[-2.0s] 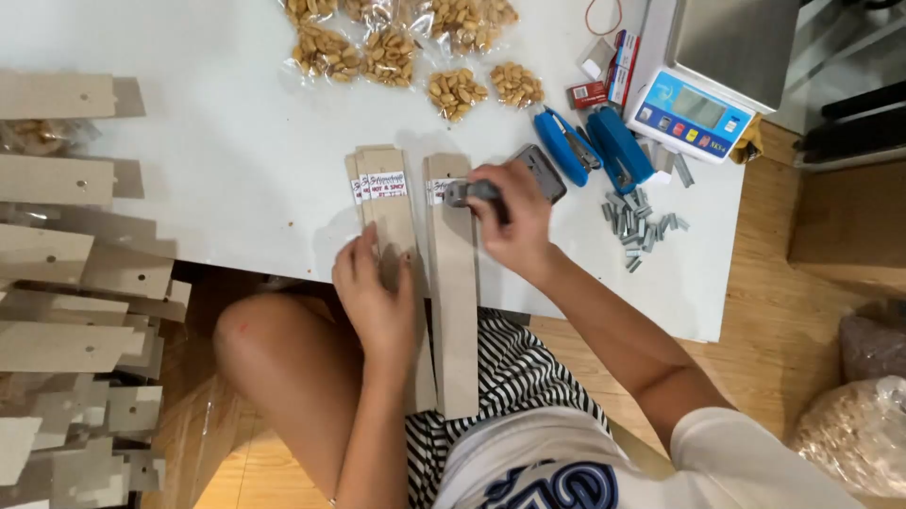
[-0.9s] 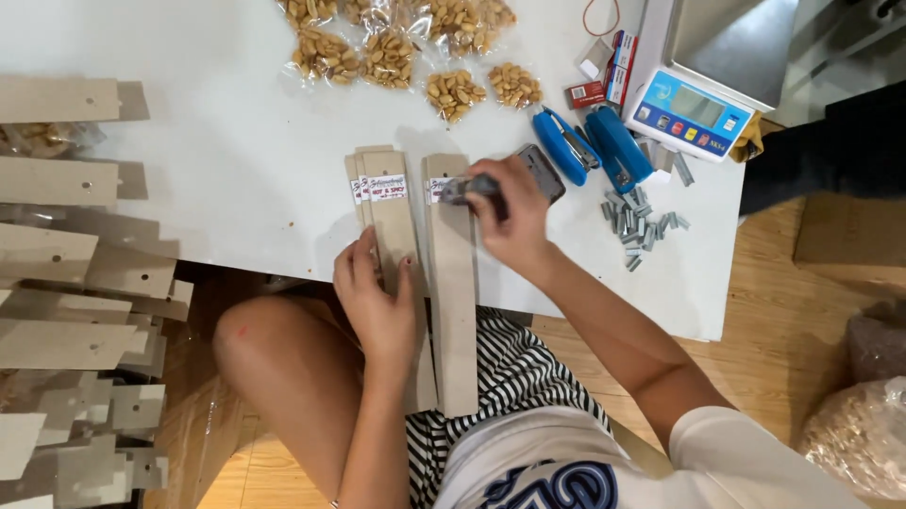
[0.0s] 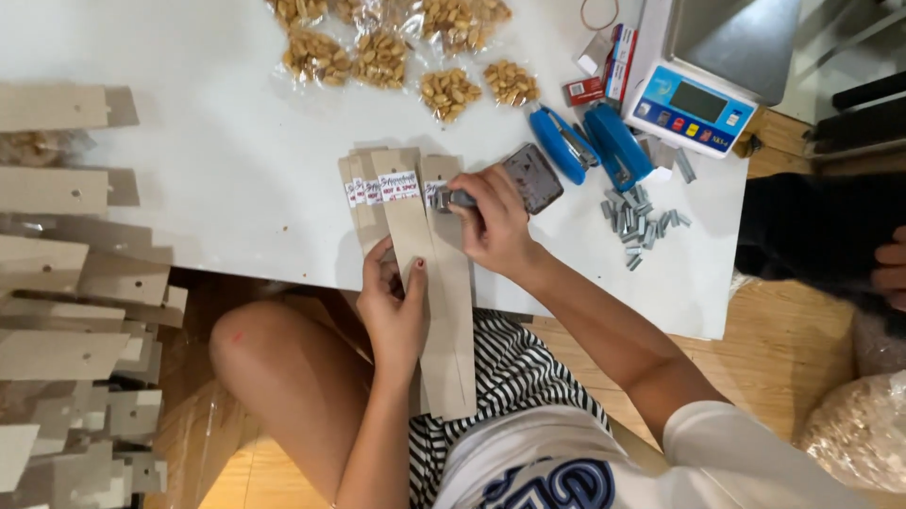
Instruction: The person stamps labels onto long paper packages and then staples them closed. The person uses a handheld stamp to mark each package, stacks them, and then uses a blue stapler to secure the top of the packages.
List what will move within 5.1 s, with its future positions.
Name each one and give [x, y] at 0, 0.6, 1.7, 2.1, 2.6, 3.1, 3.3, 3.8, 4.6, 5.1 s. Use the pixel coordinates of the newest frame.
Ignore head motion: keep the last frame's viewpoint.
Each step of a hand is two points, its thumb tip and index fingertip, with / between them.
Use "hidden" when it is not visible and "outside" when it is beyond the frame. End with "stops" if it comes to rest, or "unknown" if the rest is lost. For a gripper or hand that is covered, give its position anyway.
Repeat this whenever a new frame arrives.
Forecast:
grey handheld stamp: [456, 199] [509, 207] [506, 204] [447, 202] [508, 197] [453, 201] [447, 204] [500, 199] [505, 194] [471, 202]
labelled cardboard strip: [420, 280] [386, 266] hidden hidden hidden hidden hidden hidden hidden hidden
labelled cardboard strip: [450, 283] [450, 283] [434, 280] [420, 282] [380, 276] hidden hidden hidden hidden hidden
labelled cardboard strip: hidden hidden hidden [447, 283] [447, 283] [418, 282] [403, 282] [372, 263] hidden hidden
labelled cardboard strip: hidden hidden hidden hidden hidden [448, 285] [448, 285] [437, 283] [374, 281] [358, 252]
labelled cardboard strip: hidden hidden hidden hidden hidden hidden hidden hidden [443, 288] [415, 280]
left hand: [415, 266]/[390, 243] [447, 263]/[418, 236] [434, 260]/[404, 236] [412, 263]/[383, 239] [451, 265]/[416, 233] [410, 262]/[384, 241] [400, 258]/[375, 237] [433, 262]/[405, 238] [384, 259]/[349, 230] [406, 261]/[380, 239]
right hand: [448, 199]/[448, 184] [508, 207]/[508, 192] [506, 203]/[505, 188] [440, 200]/[439, 186] [507, 197]/[509, 180] [448, 202]/[446, 187] [440, 199]/[435, 185] [500, 199]/[501, 183] [507, 194]/[508, 179] [469, 201]/[472, 183]

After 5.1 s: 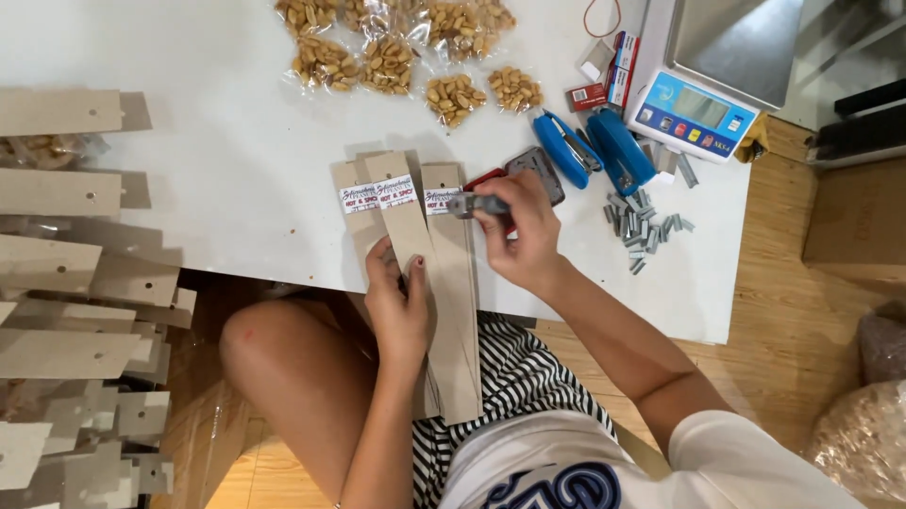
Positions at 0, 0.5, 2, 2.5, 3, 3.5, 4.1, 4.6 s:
grey handheld stamp: [478, 205] [506, 196] [514, 198] [455, 206] [500, 196] [488, 195] stops
labelled cardboard strip: [422, 283] [370, 261] hidden hidden hidden hidden hidden hidden
labelled cardboard strip: [453, 288] [417, 286] hidden hidden hidden hidden hidden hidden
labelled cardboard strip: hidden hidden [453, 291] [453, 291] [423, 288] [384, 288] hidden hidden
labelled cardboard strip: hidden hidden hidden hidden hidden [450, 293] [422, 290] [389, 290]
left hand: [413, 264]/[387, 242] [417, 259]/[390, 237] [409, 254]/[383, 236] [419, 258]/[393, 231] [415, 260]/[394, 235] [377, 254]/[347, 228] [415, 256]/[391, 231] [384, 252]/[357, 225]
right hand: [477, 204]/[480, 187] [506, 197]/[509, 178] [516, 196]/[516, 181] [447, 204]/[445, 191] [501, 196]/[501, 179] [487, 198]/[487, 180] stops

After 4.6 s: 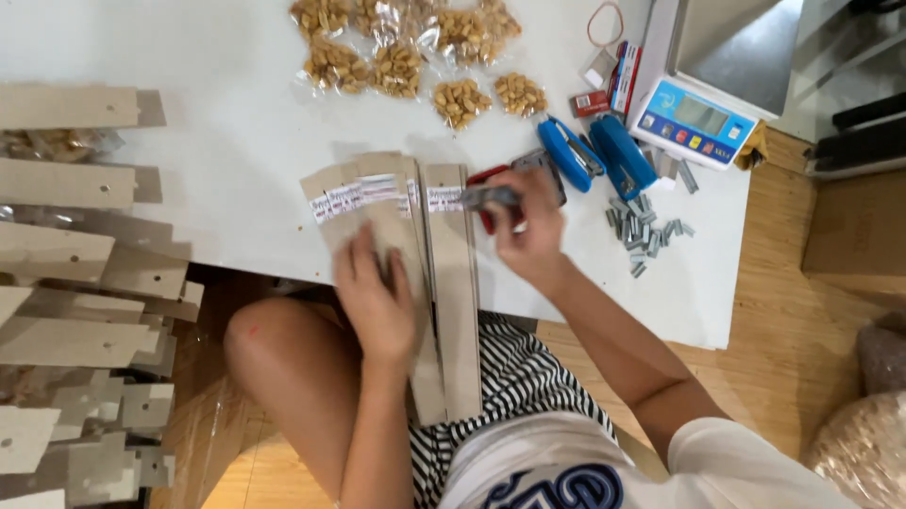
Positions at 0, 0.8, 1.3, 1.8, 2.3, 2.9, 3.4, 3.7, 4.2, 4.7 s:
grey handheld stamp: [491, 198] [508, 196] [456, 204] [510, 196] [517, 195] [506, 192] [513, 192] [507, 192] [511, 188] [462, 196]
fanned bunch of labelled cardboard strips: [382, 233] [382, 233] [382, 233] [388, 252] [278, 179] [271, 195] stops
labelled cardboard strip: [454, 293] [431, 288] [425, 287] [415, 284] hidden hidden hidden hidden hidden hidden
labelled cardboard strip: hidden hidden hidden [451, 288] [451, 288] [401, 269] [454, 280] [454, 281] [394, 266] [394, 266]
left hand: [390, 251]/[364, 223] [422, 256]/[406, 237] [417, 248]/[402, 234] [410, 265]/[401, 235] [325, 175]/[314, 133] [391, 239]/[374, 221] [431, 253]/[414, 236] [432, 247]/[418, 230] [462, 254]/[445, 224] [465, 258]/[448, 225]
right hand: [488, 203]/[490, 184] [506, 196]/[508, 182] [454, 205]/[450, 189] [511, 195]/[511, 181] [514, 194]/[514, 179] [503, 192]/[505, 175] [507, 193]/[510, 178] [507, 192]/[509, 175] [508, 186]/[513, 170] [458, 195]/[455, 180]

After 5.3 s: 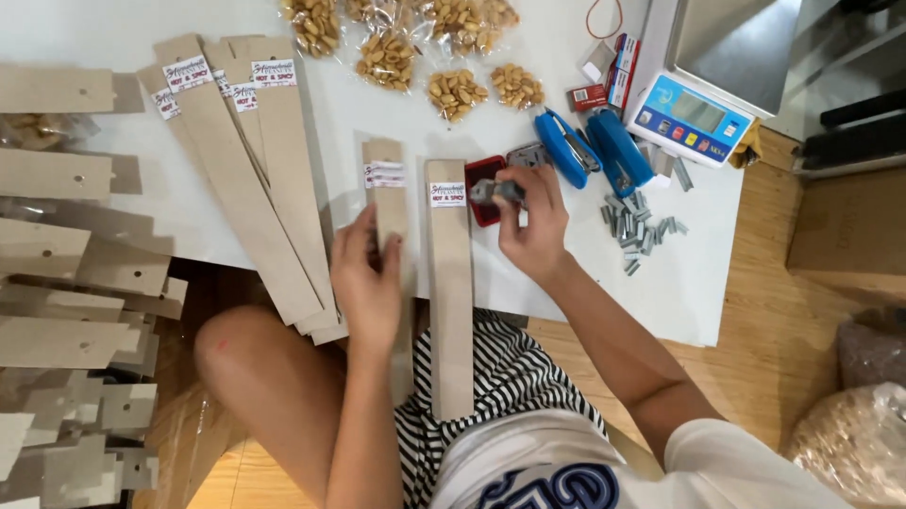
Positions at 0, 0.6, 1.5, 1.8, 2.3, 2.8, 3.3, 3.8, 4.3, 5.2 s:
grey handheld stamp: [498, 191] [507, 189] [508, 194] [464, 204] [506, 192] [481, 193] [464, 200] [500, 184] [491, 194] [491, 186]
labelled cardboard strip: [450, 288] [446, 290] [445, 291] [391, 277] [389, 247] hidden hidden hidden hidden hidden
labelled cardboard strip: hidden hidden hidden [447, 290] [439, 285] [385, 261] hidden hidden hidden hidden
labelled cardboard strip: hidden hidden hidden hidden hidden [450, 292] [393, 276] [383, 245] hidden hidden
labelled cardboard strip: hidden hidden hidden hidden hidden hidden [449, 289] [429, 280] [387, 276] [383, 257]
left hand: [396, 243]/[375, 212] [439, 254]/[424, 232] [440, 257]/[421, 233] [388, 248]/[364, 217] [428, 252]/[417, 233] [456, 262]/[427, 227] [388, 242]/[359, 213] [421, 245]/[410, 233] [406, 244]/[372, 214] [452, 261]/[424, 224]
right hand: [500, 196]/[502, 180] [508, 191]/[511, 174] [508, 188]/[510, 175] [463, 203]/[463, 186] [505, 190]/[504, 179] [480, 194]/[483, 177] [469, 201]/[462, 185] [500, 181]/[502, 169] [491, 196]/[493, 181] [492, 190]/[493, 171]

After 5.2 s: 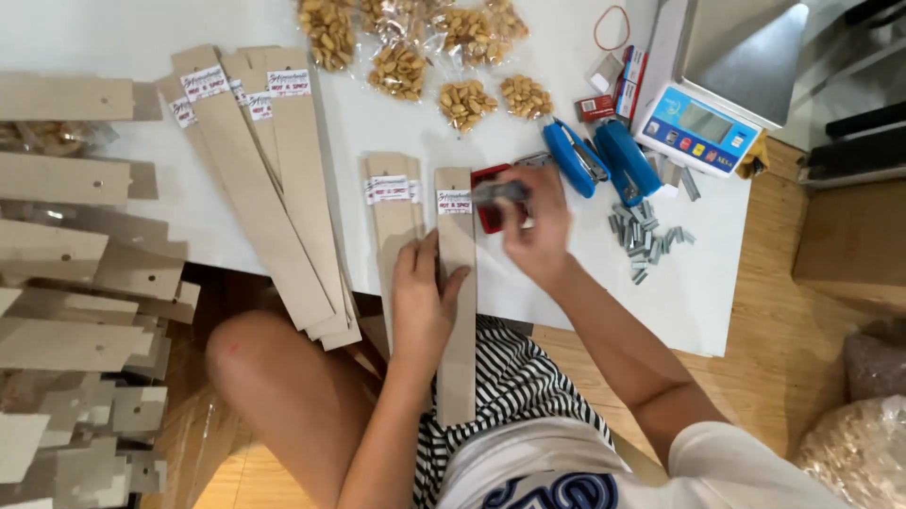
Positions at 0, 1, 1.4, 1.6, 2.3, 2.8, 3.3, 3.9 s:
grey handheld stamp: [501, 192] [515, 189] [513, 185] [500, 195] [509, 196] [484, 205] [507, 199] [524, 191]
labelled cardboard strip: [456, 294] [394, 275] [388, 241] hidden hidden hidden hidden hidden
labelled cardboard strip: hidden [451, 291] [434, 284] [428, 280] [408, 274] [368, 263] stops
labelled cardboard strip: hidden hidden hidden hidden hidden [456, 295] [409, 276] [398, 265]
left hand: [461, 266]/[433, 229] [400, 240]/[375, 209] [433, 249]/[403, 223] [426, 246]/[395, 221] [422, 242]/[386, 217] [462, 265]/[434, 234] [397, 245]/[382, 226] [458, 259]/[434, 231]
right hand: [502, 196]/[504, 177] [514, 189]/[515, 175] [509, 185]/[512, 171] [497, 195]/[502, 179] [513, 197]/[514, 182] [485, 205]/[487, 188] [508, 200]/[511, 183] [522, 190]/[527, 177]

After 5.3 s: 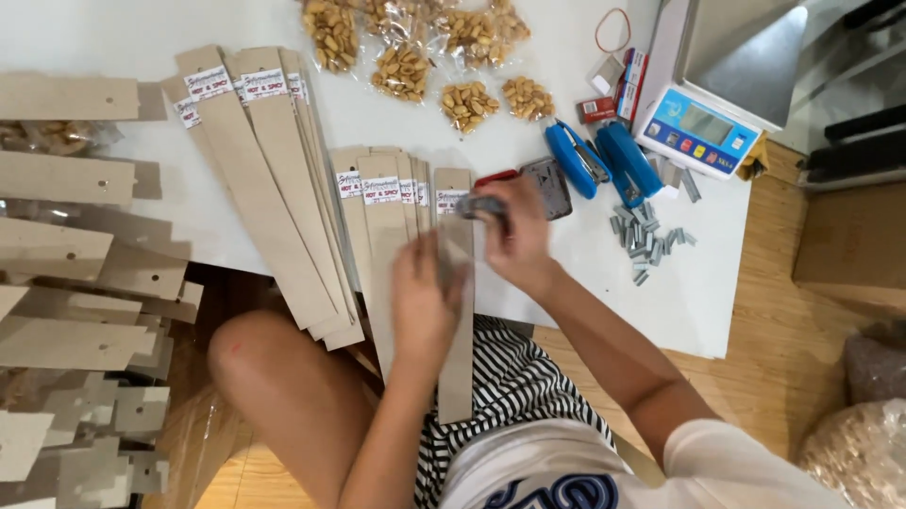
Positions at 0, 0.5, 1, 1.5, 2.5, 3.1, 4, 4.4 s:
grey handheld stamp: [481, 206] [520, 199] [464, 205] [523, 199] [472, 205] [520, 195] [512, 193] [559, 187]
red ink pad with open lid: [527, 187] [527, 187] [527, 187] [527, 187] [527, 187] [527, 187] [527, 187] [566, 232]
labelled cardboard strip: [454, 294] [454, 294] [401, 281] [381, 260] hidden hidden hidden hidden
labelled cardboard strip: hidden hidden [455, 292] [455, 292] [391, 277] [382, 270] hidden hidden
labelled cardboard strip: hidden hidden hidden hidden [451, 291] [450, 291] [376, 275] [376, 275]
left hand: [465, 261]/[435, 229] [453, 260]/[434, 229] [391, 251]/[367, 217] [421, 253]/[420, 230] [383, 246]/[353, 217] [444, 257]/[430, 235] [463, 269]/[437, 235] [408, 255]/[386, 231]
right hand: [481, 205]/[480, 193] [520, 198]/[521, 185] [463, 208]/[460, 192] [524, 200]/[526, 183] [471, 206]/[472, 191] [521, 192]/[523, 181] [513, 192]/[517, 178] [555, 193]/[570, 168]

